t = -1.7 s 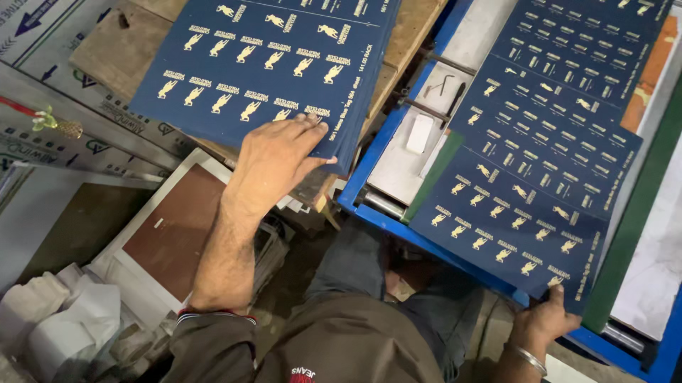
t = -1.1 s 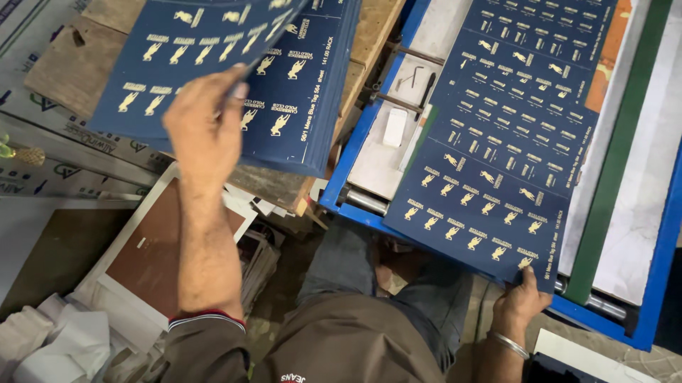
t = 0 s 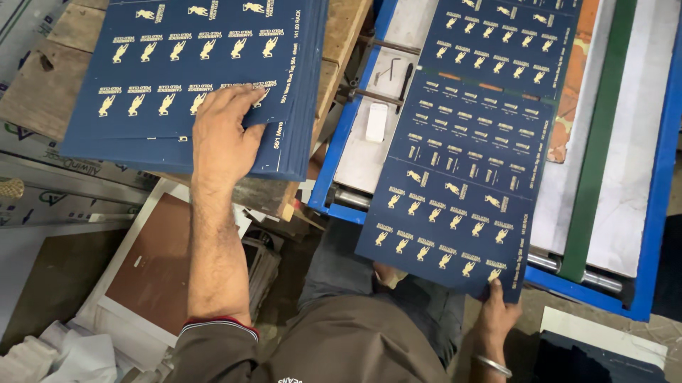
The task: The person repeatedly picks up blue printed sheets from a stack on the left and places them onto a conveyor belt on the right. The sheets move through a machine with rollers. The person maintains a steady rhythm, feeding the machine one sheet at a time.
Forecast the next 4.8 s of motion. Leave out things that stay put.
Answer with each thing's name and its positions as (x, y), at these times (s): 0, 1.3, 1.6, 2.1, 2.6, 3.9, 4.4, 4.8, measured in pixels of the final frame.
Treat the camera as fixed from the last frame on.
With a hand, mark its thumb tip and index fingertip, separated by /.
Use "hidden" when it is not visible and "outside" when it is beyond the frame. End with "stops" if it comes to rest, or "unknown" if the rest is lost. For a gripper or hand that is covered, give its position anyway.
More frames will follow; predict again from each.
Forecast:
blue sheet with gold print: (460, 170) (468, 129) outside stops
blue sheet with gold print: (202, 13) outside outside outside outside outside (205, 0) (307, 67)
left hand: (261, 125)/(261, 91) (258, 129)/(257, 93) (259, 126)/(255, 91) (254, 126)/(251, 93) (249, 125)/(247, 94) (240, 129)/(241, 110) (240, 123)/(243, 105) (361, 236)/(361, 192)
right hand: (496, 282)/(500, 273) (504, 256)/(497, 254) (501, 256)/(497, 254) (502, 257)/(497, 253) (500, 256)/(495, 252) (496, 255)/(490, 251) (459, 232)/(451, 224) (369, 217)/(357, 191)

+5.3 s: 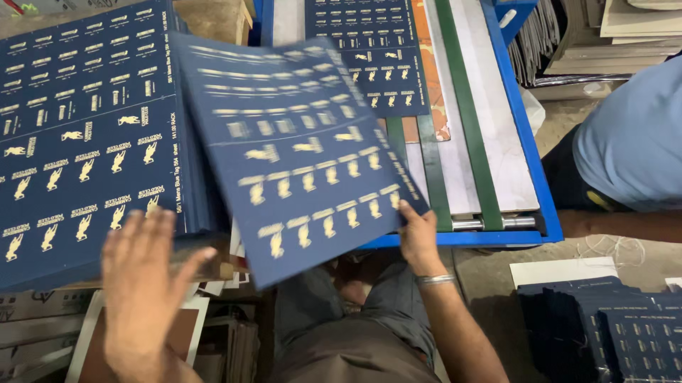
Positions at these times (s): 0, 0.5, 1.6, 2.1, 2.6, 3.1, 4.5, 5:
blue sheet with gold print: (298, 130) (357, 149) (311, 160) (315, 145) (268, 100) stops
blue sheet with gold print: (72, 109) (72, 109) (39, 115) (43, 113) (47, 109) (42, 113) (39, 124) (87, 173)
left hand: (207, 249)/(164, 211) (175, 252)/(159, 213) (170, 215)/(158, 191) (169, 217)/(157, 192) (170, 218)/(154, 192) (171, 219)/(154, 192) (155, 222)/(149, 201) (330, 280)/(306, 245)
right hand: (401, 204)/(401, 200) (447, 225)/(452, 217) (439, 232)/(441, 224) (433, 220)/(434, 219) (432, 230)/(427, 227) (433, 231)/(428, 229) (416, 228)/(410, 228) (326, 234)/(317, 229)

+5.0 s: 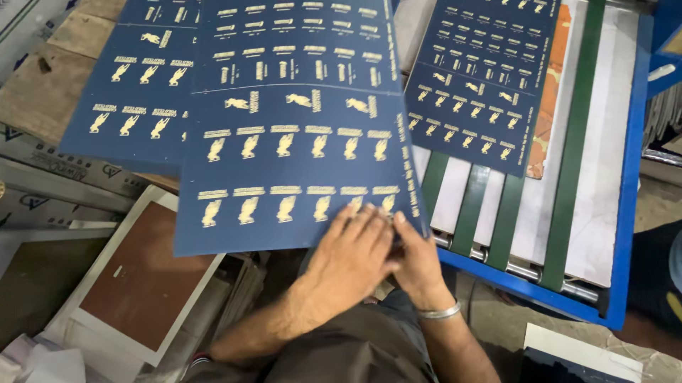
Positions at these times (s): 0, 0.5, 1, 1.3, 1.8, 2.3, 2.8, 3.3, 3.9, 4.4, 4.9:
blue sheet with gold print: (298, 77) (300, 55) (304, 59) (325, 72) (460, 139) (472, 166) (473, 144) (478, 122) (510, 55) stops
blue sheet with gold print: (165, 37) (165, 37) (165, 37) (165, 37) (165, 37) (165, 37) (165, 37) (165, 37) (213, 41) (215, 35) (222, 21)
left hand: (396, 264)/(387, 222) (474, 351)/(503, 350) outside (469, 382)/(489, 379) (489, 374)/(490, 371) (394, 289)/(389, 289) (341, 252)/(342, 242) (265, 173)/(250, 135) (208, 119)/(212, 97) (259, 113)/(258, 90) (257, 112)/(257, 88)
right hand: (400, 219)/(391, 211) (406, 174)/(403, 165) (397, 182)/(393, 175) (413, 193)/(414, 183) (498, 238)/(508, 231) (490, 287)/(497, 280) (497, 257)/(506, 252) (491, 250)/(488, 252) (493, 257)/(486, 253) stops

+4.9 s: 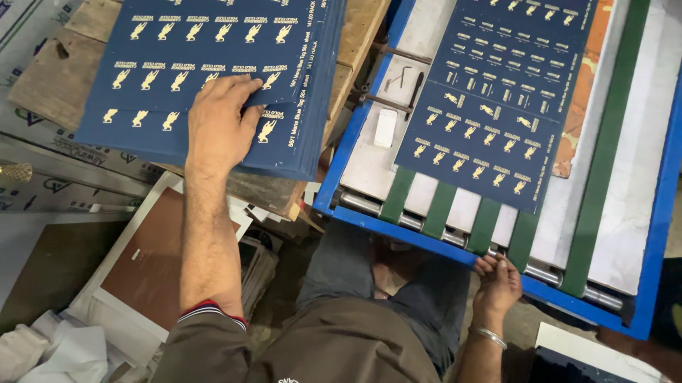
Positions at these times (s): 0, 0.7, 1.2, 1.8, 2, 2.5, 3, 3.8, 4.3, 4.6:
blue sheet with gold print: (213, 13) (220, 12) (223, 9) (335, 71) (405, 114) (499, 158) (495, 164) (477, 167) (496, 138) (502, 117)
blue sheet with gold print: hidden hidden hidden (222, 19) (222, 19) (222, 19) (215, 14) outside outside outside
left hand: (257, 107)/(258, 82) (260, 107)/(258, 84) (254, 107)/(256, 89) (390, 282)/(396, 237) (343, 267)/(343, 220) (269, 198)/(266, 154) (238, 143)/(238, 118) (271, 149)/(270, 115) (269, 154)/(270, 119) (269, 158)/(270, 121)
right hand: (504, 260)/(500, 256) (514, 258)/(507, 252) (521, 249)/(497, 239) (431, 210)/(434, 193) (489, 230)/(498, 220) (533, 266)/(541, 261) (511, 277)/(517, 270) (495, 281)/(494, 276) (504, 265)/(500, 261) (496, 259)/(482, 263)

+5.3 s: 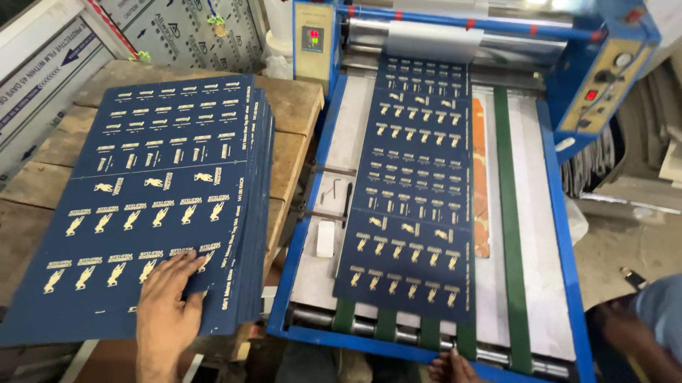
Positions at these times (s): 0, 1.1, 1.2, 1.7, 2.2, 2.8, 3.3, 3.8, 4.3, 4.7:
blue sheet with gold print: (158, 162) (93, 229) (93, 245) (199, 341) (380, 274) (395, 303) (391, 331) (396, 372) outside (417, 352)
blue sheet with gold print: hidden hidden hidden (126, 212) (126, 212) (138, 193) (150, 172) (159, 165) (161, 159) (165, 155)
left hand: (198, 290)/(201, 257) (176, 298)/(172, 278) (187, 308)/(188, 283) outside/(272, 339) (211, 326)/(200, 295) (191, 253)/(187, 239) (213, 260)/(210, 240) stops
right hand: (455, 341)/(440, 346) (438, 349)/(430, 349) (414, 341)/(405, 337) (409, 325)/(411, 302) (474, 332)/(486, 325) (466, 351)/(475, 339) outside/(469, 376) outside (462, 380)/(469, 365) (462, 356)/(466, 346)

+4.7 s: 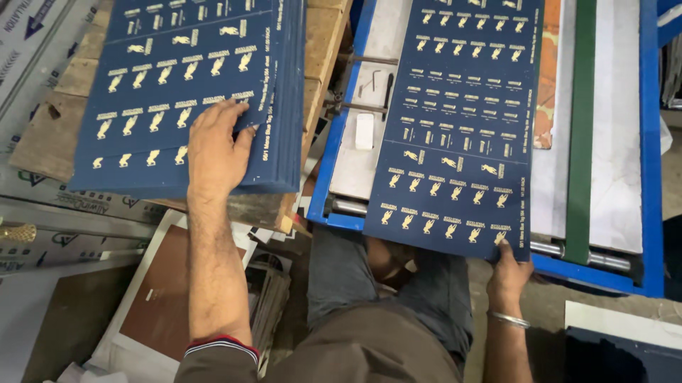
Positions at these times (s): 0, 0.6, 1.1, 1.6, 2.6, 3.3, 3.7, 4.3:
blue sheet with gold print: (455, 144) (443, 123) (379, 107) stops
blue sheet with gold print: (186, 19) (176, 22) (163, 25) (144, 30) (146, 38) (157, 41) (193, 59) (380, 106)
left hand: (250, 131)/(244, 107) (246, 130)/(238, 106) (238, 140)/(229, 116) (226, 149)/(218, 125) (222, 148)/(217, 126) (227, 144)/(222, 128) (284, 174)/(286, 155) (274, 222)/(248, 176)
right hand: (504, 241)/(508, 232) (501, 240)/(498, 243) (507, 251)/(503, 246) (497, 254)/(495, 248) (497, 256)/(494, 251) (490, 252)/(488, 249) (396, 215)/(382, 195) (481, 203)/(486, 193)

